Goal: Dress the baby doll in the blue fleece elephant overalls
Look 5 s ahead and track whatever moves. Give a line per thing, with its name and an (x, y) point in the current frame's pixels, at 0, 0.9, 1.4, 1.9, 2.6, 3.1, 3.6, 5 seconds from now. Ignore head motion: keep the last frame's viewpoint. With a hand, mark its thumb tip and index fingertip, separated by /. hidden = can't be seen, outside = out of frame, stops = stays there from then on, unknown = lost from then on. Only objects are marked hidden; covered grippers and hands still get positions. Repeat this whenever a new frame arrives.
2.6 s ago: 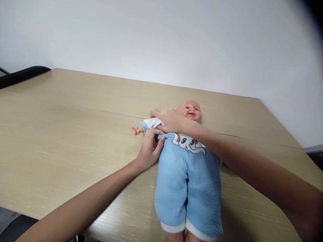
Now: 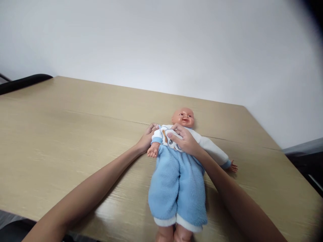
left hand: (162, 126)/(157, 129) (168, 125)/(165, 128) (172, 125)/(168, 125) (171, 140)/(172, 138) (163, 138)/(164, 129) (153, 146)/(162, 130) (145, 143)/(147, 130) (214, 149)/(212, 146)
right hand: (166, 134)/(171, 134) (173, 128)/(177, 131) (174, 127)/(178, 130) (175, 129)/(179, 133) (181, 131)/(190, 138) (181, 132)/(189, 137) (182, 132)/(190, 137) (222, 143)/(227, 140)

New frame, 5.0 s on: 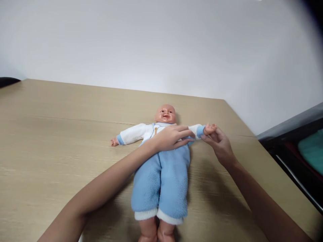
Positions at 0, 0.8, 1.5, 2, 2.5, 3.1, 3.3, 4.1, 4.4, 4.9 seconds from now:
left hand: (193, 141)/(193, 139) (190, 134)/(181, 133) (181, 130)/(182, 126) (178, 128)/(181, 124) (177, 129)/(180, 128) (178, 130)/(177, 128) (179, 130)/(177, 128) (191, 149)/(184, 145) (192, 153)/(185, 152) (188, 148)/(192, 145)
right hand: (201, 135)/(206, 132) (189, 142)/(186, 144) unknown

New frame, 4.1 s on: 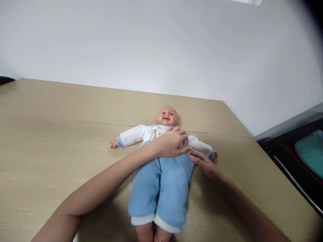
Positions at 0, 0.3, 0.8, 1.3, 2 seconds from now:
left hand: (191, 150)/(183, 147) (192, 154)/(185, 154) (188, 149)/(192, 146) (187, 142)/(191, 140) (191, 153)/(196, 136)
right hand: (188, 156)/(188, 160) (191, 156)/(190, 157) (187, 157)/(189, 148) (199, 153)/(200, 143) (199, 155)/(213, 134)

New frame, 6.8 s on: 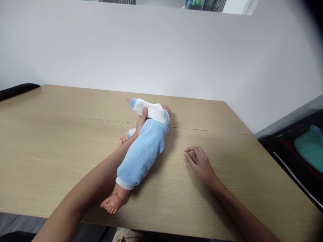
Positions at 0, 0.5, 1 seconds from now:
baby doll in white top: hidden (160, 132) (168, 141)
blue fleece elephant overalls: hidden (155, 154) (166, 163)
right hand: (187, 153)/(186, 153) (187, 152)/(187, 151) (209, 139)/(194, 134)

